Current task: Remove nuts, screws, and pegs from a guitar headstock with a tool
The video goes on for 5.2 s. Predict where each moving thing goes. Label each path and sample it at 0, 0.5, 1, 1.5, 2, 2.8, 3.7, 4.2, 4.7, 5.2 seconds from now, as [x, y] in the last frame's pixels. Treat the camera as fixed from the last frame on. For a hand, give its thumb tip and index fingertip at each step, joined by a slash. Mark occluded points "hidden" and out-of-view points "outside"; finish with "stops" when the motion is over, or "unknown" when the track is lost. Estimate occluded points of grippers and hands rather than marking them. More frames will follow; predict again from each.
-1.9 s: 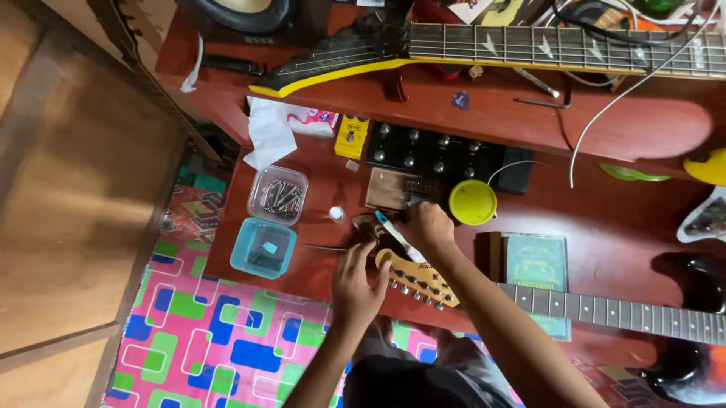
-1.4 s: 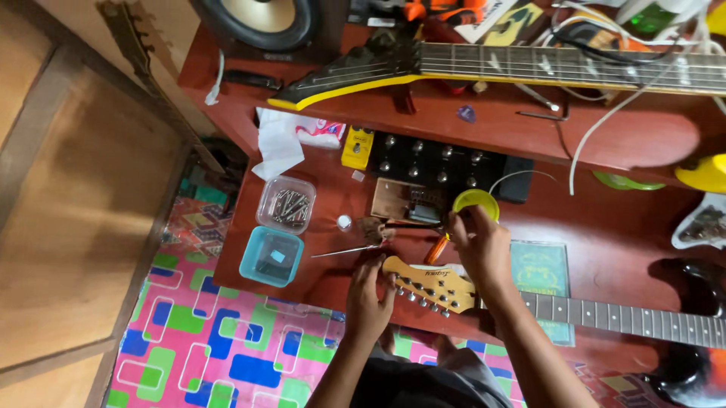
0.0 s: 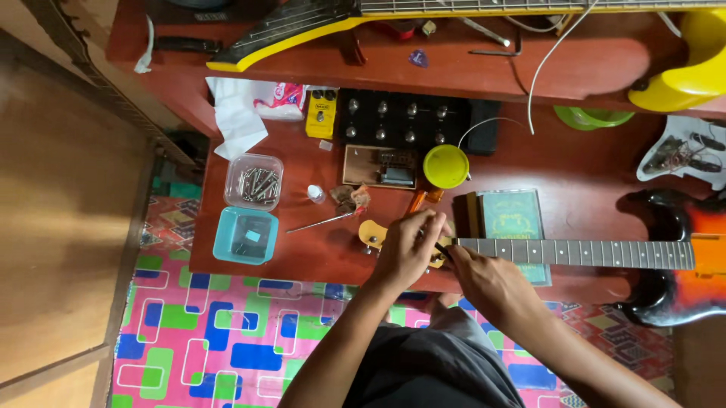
black Y-shaped socket wrench: [440, 246] [444, 253] [442, 253] [468, 243] [454, 245] [452, 281] [359, 291] [502, 301] [487, 289] hidden
sunburst electric guitar: [601, 254] [601, 254] [601, 254] [601, 254] [601, 254] [601, 254] [601, 254] [612, 252] [609, 248] [615, 251]
green-covered book stack: [510, 235] [510, 235] [510, 235] [510, 235] [510, 235] [510, 235] [510, 235] [510, 235] [500, 230] [486, 229]
left hand: [445, 214]/[450, 232] [440, 224]/[430, 240] [411, 241]/[410, 266] [487, 297]/[476, 296] [456, 187]/[451, 206] [459, 263]/[435, 245] [357, 275]/[373, 272] [529, 310]/[532, 281] [553, 284]/[517, 260] [520, 285]/[496, 271]
right hand: [460, 270]/[463, 270] [454, 267]/[454, 261] [486, 219]/[481, 244] [453, 270]/[453, 262] [456, 259]/[452, 250] [396, 244]/[412, 246] [435, 263]/[437, 255] [541, 264]/[544, 221] [549, 262]/[528, 211] [557, 277]/[534, 234]

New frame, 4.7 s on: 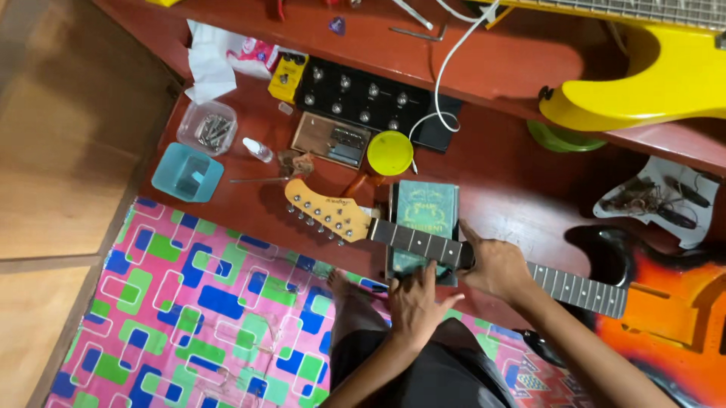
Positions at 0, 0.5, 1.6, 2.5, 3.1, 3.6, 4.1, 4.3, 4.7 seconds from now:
black Y-shaped socket wrench: [397, 283] hidden [343, 224] [324, 222] [340, 229] [327, 236] [337, 209] [339, 211] [347, 223]
sunburst electric guitar: [533, 275] [537, 280] [510, 278] [496, 272] stops
green-covered book stack: [424, 229] [412, 225] [395, 224] stops
left hand: [463, 296]/[432, 263] [434, 289]/[408, 268] [302, 230]/[319, 208] [302, 199]/[296, 221] [321, 194]/[312, 222] [366, 266]/[366, 278] [293, 208]/[292, 209] [337, 171]/[349, 166] [327, 259]/[336, 209]
right hand: [463, 273]/[462, 218] [460, 287]/[456, 242] [362, 250]/[373, 251] [345, 231]/[354, 238] [380, 220]/[374, 238] [292, 201]/[310, 197] [351, 233]/[350, 219] [346, 231]/[346, 217] [359, 195]/[363, 205]

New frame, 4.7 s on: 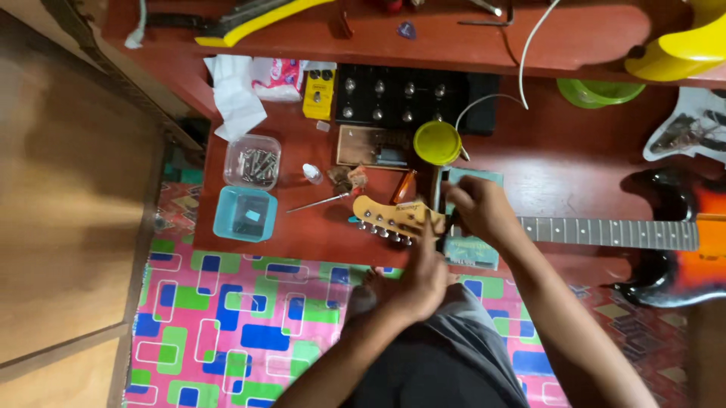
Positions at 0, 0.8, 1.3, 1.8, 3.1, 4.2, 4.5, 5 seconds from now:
black Y-shaped socket wrench: [442, 223] [337, 233] [377, 241] [436, 210] [439, 232] [437, 234] [448, 229] [436, 215]
left hand: [442, 263]/[430, 213] [341, 240]/[349, 229] [378, 254]/[385, 250] [432, 257]/[418, 231] [407, 217]/[420, 182] [389, 173]/[399, 216] [463, 269]/[456, 283] [426, 177]/[445, 163]
right hand: [444, 194]/[446, 203] [424, 243]/[431, 241] [436, 243]/[436, 192] [454, 227]/[465, 232] [474, 215]/[463, 212] [453, 238]/[449, 238] [445, 186]/[449, 204] [426, 232]/[435, 228]

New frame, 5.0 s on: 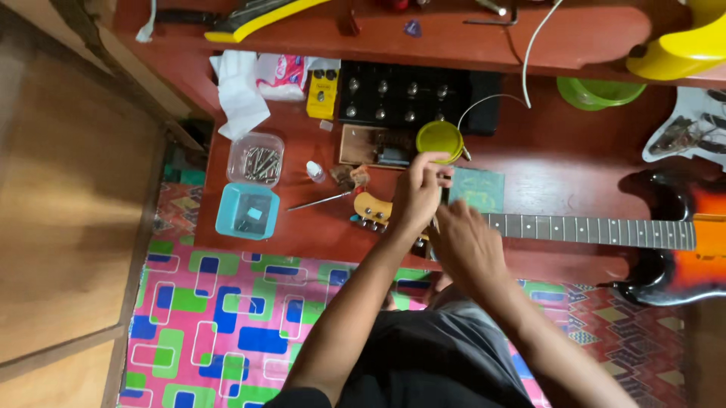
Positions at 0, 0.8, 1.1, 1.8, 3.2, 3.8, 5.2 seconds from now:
black Y-shaped socket wrench: [439, 210] [424, 205] [425, 210] [320, 244] [327, 212] [335, 214] [335, 214]
sunburst electric guitar: [601, 230] [601, 230] [601, 230] [601, 230] [601, 230] [602, 226] [622, 221]
left hand: [429, 172]/[448, 158] [449, 240]/[418, 208] [449, 207]/[445, 191] [323, 243]/[324, 234] [341, 218]/[335, 223] [404, 245]/[394, 240] [411, 219]/[418, 231]
right hand: [429, 226]/[438, 223] [406, 187]/[416, 191] [412, 210]/[404, 190] [427, 235]/[429, 228] [425, 248]/[426, 208] [430, 238]/[433, 207] [467, 254]/[483, 243]

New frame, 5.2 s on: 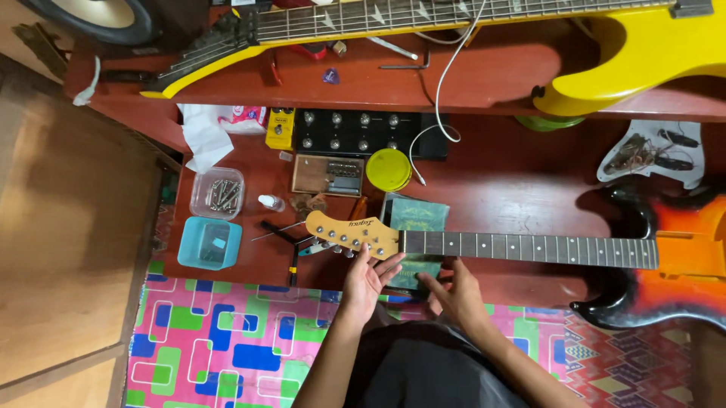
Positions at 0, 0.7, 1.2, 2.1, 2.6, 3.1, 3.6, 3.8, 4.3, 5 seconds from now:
sunburst electric guitar: [561, 248] [568, 248] [602, 252] [591, 249] [583, 247] stops
left hand: [366, 246]/[374, 257] [387, 245]/[383, 254] [417, 263]/[424, 257] [408, 263]/[397, 264] [413, 263]/[399, 263] [408, 265]/[396, 263] stops
right hand: [422, 279]/[441, 267] [468, 260]/[475, 237] [497, 261]/[501, 235] [417, 254]/[423, 247] [412, 252]/[413, 243] [414, 260]/[411, 244] [411, 250]/[421, 233] [410, 257]/[412, 238] [407, 253]/[419, 237] [414, 254]/[411, 243]

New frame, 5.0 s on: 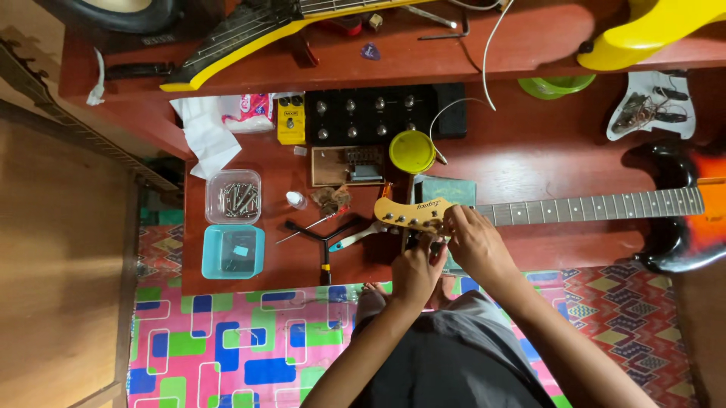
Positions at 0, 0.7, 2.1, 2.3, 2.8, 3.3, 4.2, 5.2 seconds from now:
left hand: [444, 249]/[435, 243] [444, 250]/[434, 244] [444, 249]/[437, 242] [442, 248]/[430, 251] [440, 250]/[433, 244] [447, 248]/[437, 244] [444, 241]/[446, 232] [450, 237]/[449, 228]

